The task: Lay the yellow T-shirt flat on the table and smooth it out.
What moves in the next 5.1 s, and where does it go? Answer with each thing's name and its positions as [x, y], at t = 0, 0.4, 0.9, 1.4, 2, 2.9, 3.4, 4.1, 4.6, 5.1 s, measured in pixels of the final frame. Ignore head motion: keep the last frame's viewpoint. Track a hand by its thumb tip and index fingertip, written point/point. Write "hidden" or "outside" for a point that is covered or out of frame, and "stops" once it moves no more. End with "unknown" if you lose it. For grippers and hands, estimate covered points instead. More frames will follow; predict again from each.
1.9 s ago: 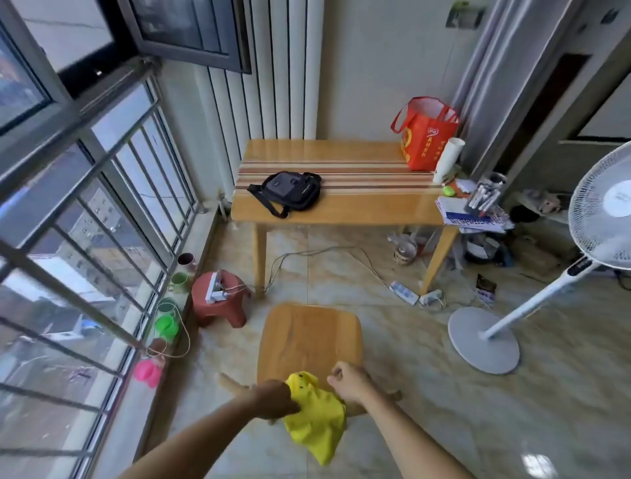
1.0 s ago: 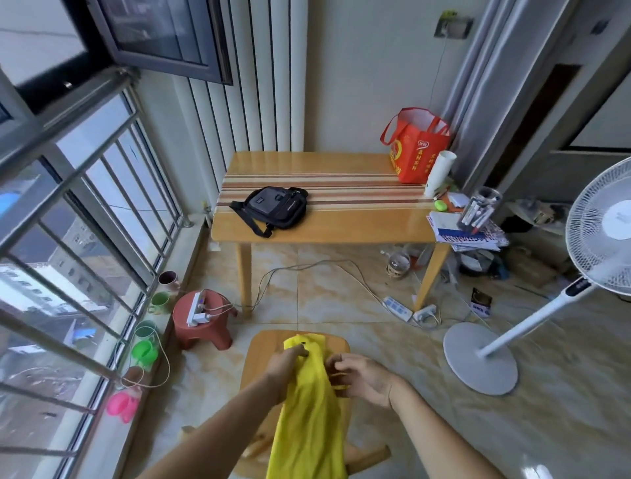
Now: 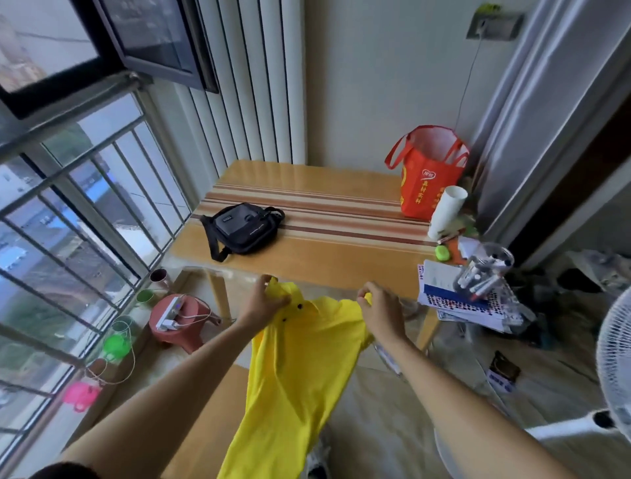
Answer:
yellow polo T-shirt: [294, 380] [331, 273] [329, 268] [338, 247] [340, 245] [337, 251] [338, 243] [339, 243] [335, 238] [336, 233]
left hand: [290, 298]/[277, 280] [314, 220]/[306, 205] [317, 190]/[318, 180] [312, 187]/[305, 173] [309, 202]/[312, 189] [301, 180]/[302, 178] [314, 194]/[315, 173] [304, 229]/[300, 210] [282, 259]/[280, 252] [288, 251]/[285, 253]
right hand: [360, 301]/[361, 301] [364, 226]/[367, 219] [362, 188]/[361, 184] [365, 176]/[369, 174] [349, 206]/[347, 200] [359, 180]/[359, 179] [358, 185]/[359, 179] [365, 238]/[366, 235] [376, 262]/[385, 257] [380, 268]/[385, 265]

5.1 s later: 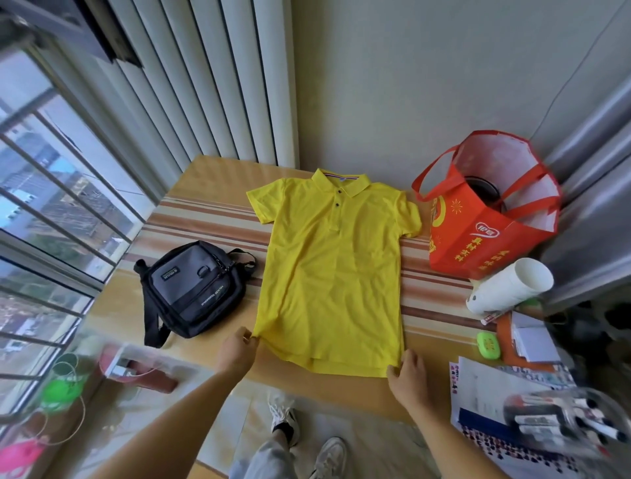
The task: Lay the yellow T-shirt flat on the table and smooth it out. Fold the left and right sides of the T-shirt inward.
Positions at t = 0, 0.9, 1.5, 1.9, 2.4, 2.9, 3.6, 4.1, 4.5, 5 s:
yellow polo T-shirt: [333, 272] [332, 269] [334, 284] [334, 289] [334, 289] [331, 288] stops
left hand: [256, 339]/[251, 343] [226, 347]/[234, 345] [234, 375]/[246, 360] [251, 334]/[259, 334] [268, 285]/[278, 285] [303, 250]/[312, 237] [362, 194]/[368, 206] [383, 200]/[376, 199] [388, 203]/[392, 195] [377, 205]/[364, 198]
right hand: [393, 370]/[401, 368] [406, 354]/[405, 347] [416, 372]/[422, 364] [395, 339]/[391, 326] [379, 292]/[379, 296] [412, 237]/[409, 233] [360, 226]/[364, 216] [379, 234]/[387, 227] [369, 229]/[373, 230] [397, 210]/[394, 197]

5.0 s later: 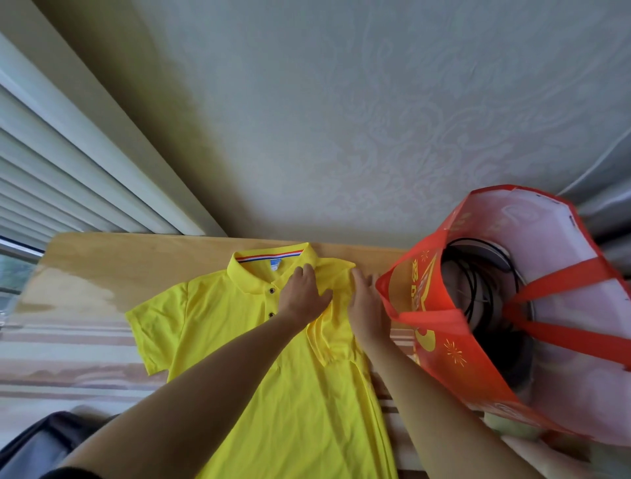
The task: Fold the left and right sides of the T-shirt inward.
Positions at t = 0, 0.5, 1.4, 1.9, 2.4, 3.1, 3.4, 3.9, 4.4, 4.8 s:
yellow polo T-shirt: [286, 380] [288, 383] [296, 382] [280, 385] [281, 367] [274, 370] [281, 368] [285, 378] [287, 375] [282, 384]
left hand: [330, 291]/[311, 277] [293, 301]/[295, 294] [352, 271]/[351, 261] [201, 323]/[205, 297] [141, 337]/[123, 336] [143, 339]/[137, 338] [190, 332]/[197, 323] [188, 293]/[207, 282] [192, 285]/[198, 269] [207, 328]/[190, 315]
right hand: [360, 297]/[355, 275] [366, 282]/[361, 268] [367, 340]/[380, 326] [305, 343]/[315, 317] [166, 293]/[158, 294] [149, 293]/[161, 304] [220, 300]/[226, 287] [225, 301]/[227, 300] [232, 296]/[244, 292] [233, 297]/[243, 293]

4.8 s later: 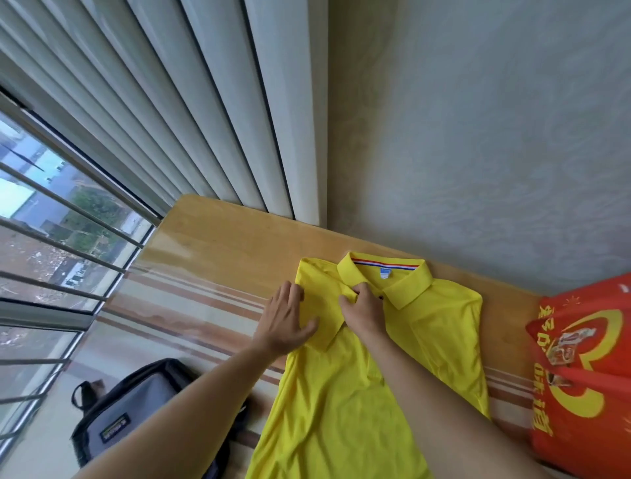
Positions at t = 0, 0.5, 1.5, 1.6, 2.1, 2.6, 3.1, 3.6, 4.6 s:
yellow polo T-shirt: [370, 395] [368, 399] [366, 375] [367, 375] [367, 403] [360, 442] [370, 462] outside [358, 474]
black and grey shoulder bag: [148, 430] [148, 430] [148, 430] [148, 430] [148, 430] outside [141, 429] stops
left hand: [318, 319]/[301, 301] [272, 345]/[268, 342] [281, 329]/[273, 326] [276, 321]/[274, 320] [263, 387]/[258, 388] [242, 475]/[234, 473] outside outside [269, 437]/[269, 435]
right hand: [343, 295]/[351, 293] [331, 308]/[339, 306] [301, 270]/[299, 265] [309, 259]/[303, 258] [333, 345]/[334, 346] [411, 455]/[417, 449] outside outside outside

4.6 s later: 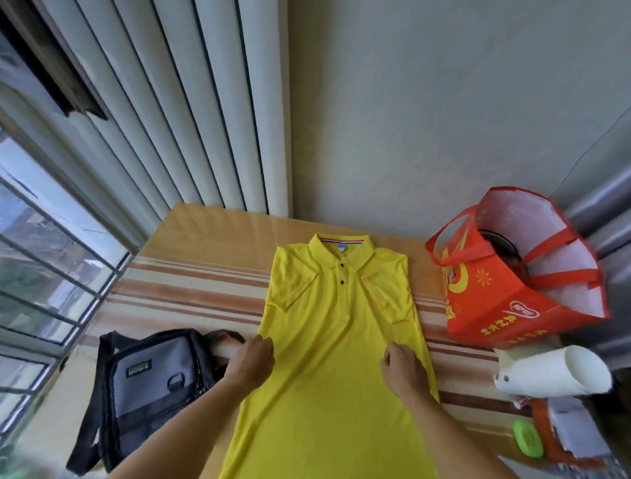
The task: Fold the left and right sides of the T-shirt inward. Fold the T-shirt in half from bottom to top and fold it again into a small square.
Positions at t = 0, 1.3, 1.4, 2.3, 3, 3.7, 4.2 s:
yellow polo T-shirt: [337, 365] [340, 316] [342, 315] [340, 304] [343, 331] [343, 358] [340, 359]
left hand: [269, 349]/[269, 352] [278, 246]/[277, 237] [289, 241]/[291, 231] [322, 237]/[322, 227] [305, 309]/[306, 290] [246, 441]/[250, 411] [235, 470]/[225, 455]
right hand: [386, 357]/[388, 362] [394, 247]/[397, 240] [385, 242]/[385, 236] [360, 243]/[364, 236] [369, 291]/[371, 283] [431, 443]/[429, 433] [431, 472]/[451, 472]

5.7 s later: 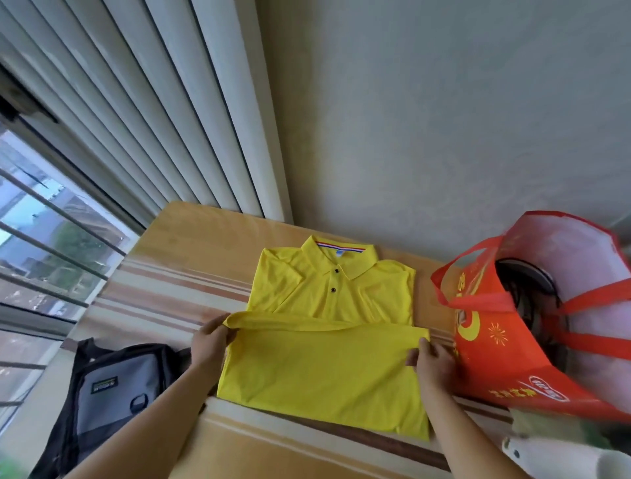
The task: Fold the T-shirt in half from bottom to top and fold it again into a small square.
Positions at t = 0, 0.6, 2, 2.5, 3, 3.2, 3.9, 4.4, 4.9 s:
yellow polo T-shirt: [328, 336] [328, 332] [335, 300] [336, 301] [331, 306] [329, 319] [317, 363] [320, 360] [321, 355]
left hand: [227, 336]/[235, 321] [236, 300]/[243, 300] [242, 325]/[237, 327] [243, 336]/[242, 338] [231, 334]/[229, 338] [223, 346]/[223, 354] [205, 378]/[193, 367] [269, 318]/[282, 318] [267, 278]/[275, 260]
right hand: [423, 342]/[413, 354] [418, 332]/[415, 333] [409, 334]/[415, 329] [417, 371]/[433, 380] [429, 383]/[426, 384] [441, 398]/[436, 399] [426, 417]/[425, 419] [385, 308]/[374, 330] [394, 285]/[388, 290]

